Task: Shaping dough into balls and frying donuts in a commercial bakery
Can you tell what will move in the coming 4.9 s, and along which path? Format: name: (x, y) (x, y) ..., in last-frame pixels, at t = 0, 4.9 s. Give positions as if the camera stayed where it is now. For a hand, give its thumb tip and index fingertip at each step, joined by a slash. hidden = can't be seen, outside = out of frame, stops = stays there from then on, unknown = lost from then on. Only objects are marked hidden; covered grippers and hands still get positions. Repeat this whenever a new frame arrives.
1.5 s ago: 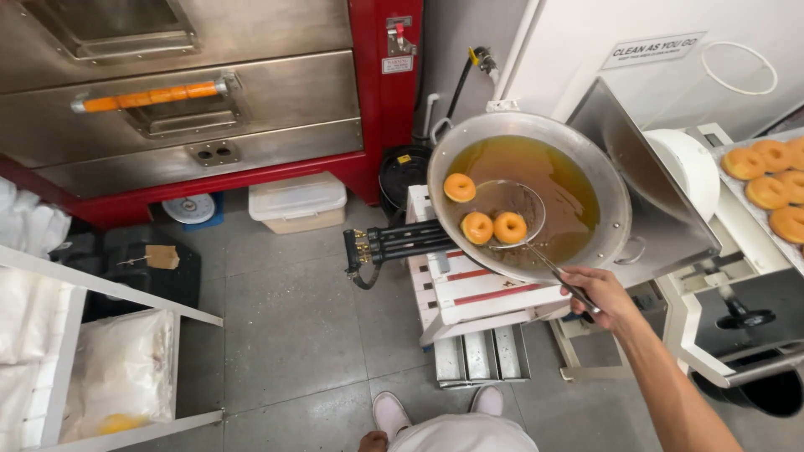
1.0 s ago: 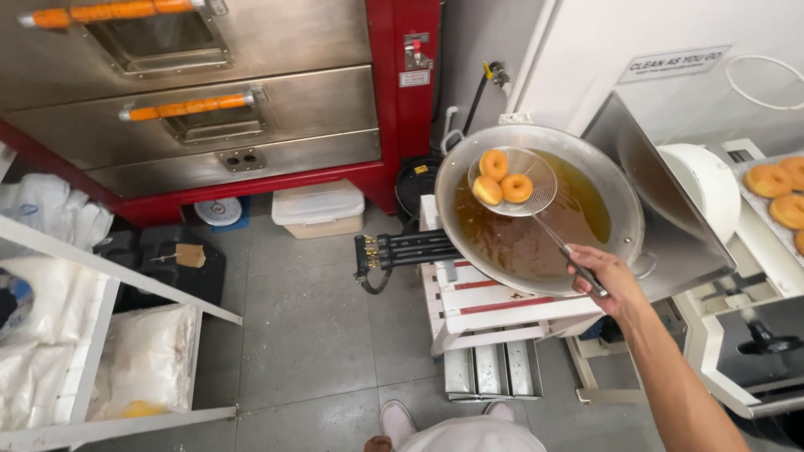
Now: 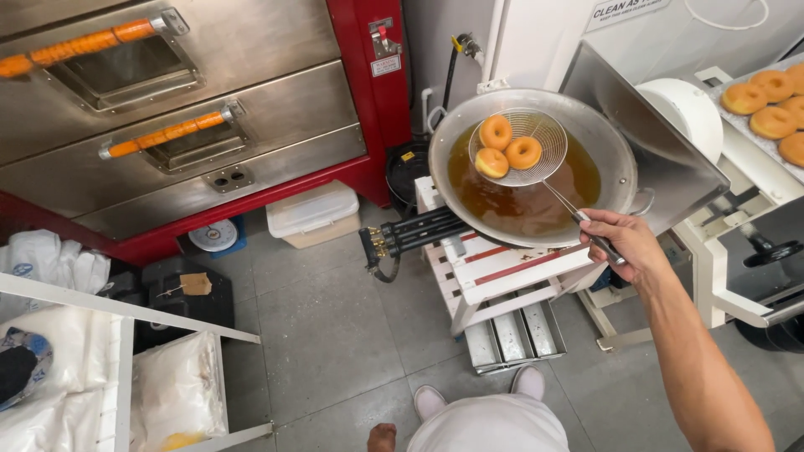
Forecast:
wire skimmer with metal handle: (530, 163) outside
golden fried donut: (491, 162) (714, 266)
golden fried donut: (496, 132) outside
golden fried donut: (524, 152) outside
right hand: (582, 227)/(577, 217) outside

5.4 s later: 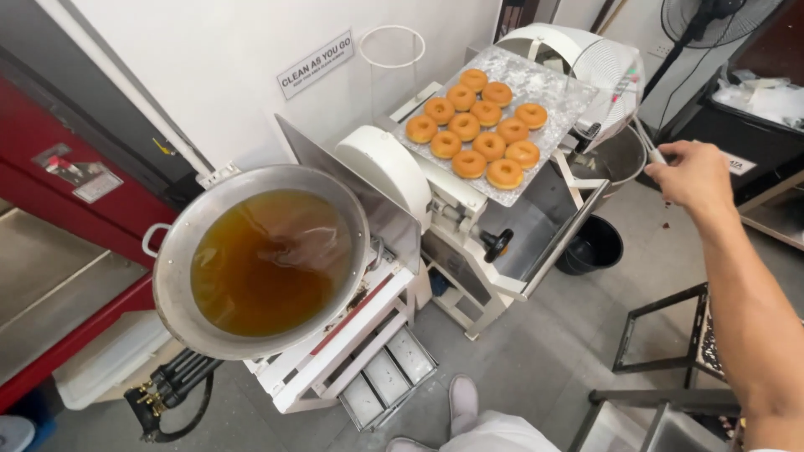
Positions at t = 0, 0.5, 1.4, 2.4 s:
wire skimmer with metal handle: (616, 90) (596, 123) (528, 118) (540, 206)
right hand: (652, 167)/(657, 155) (674, 181)/(659, 153) (622, 107)/(610, 103) (588, 185)/(574, 198)

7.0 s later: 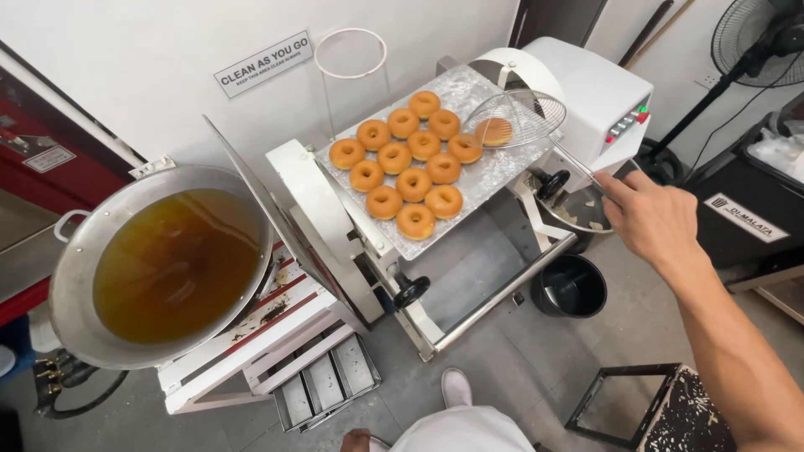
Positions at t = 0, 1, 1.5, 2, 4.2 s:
wire skimmer with metal handle: (528, 123) (521, 149) (486, 190) (357, 177) (139, 321)
golden fried donut: (494, 132) (489, 174) (489, 174) (489, 174) hidden
right hand: (610, 198)/(602, 176) (566, 245)/(574, 227) (496, 299)/(514, 285) (383, 335)/(393, 306) outside

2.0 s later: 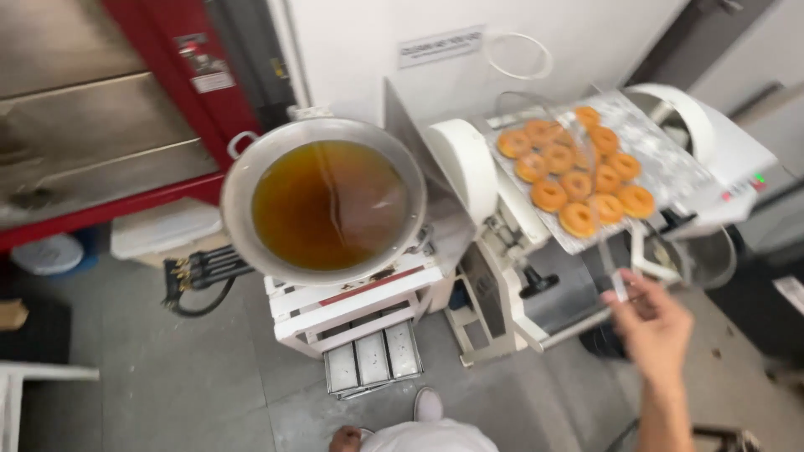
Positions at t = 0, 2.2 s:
wire skimmer with metal handle: (559, 157) (251, 246)
left hand: (355, 428)/(362, 426) outside
right hand: (608, 295)/(623, 272) outside

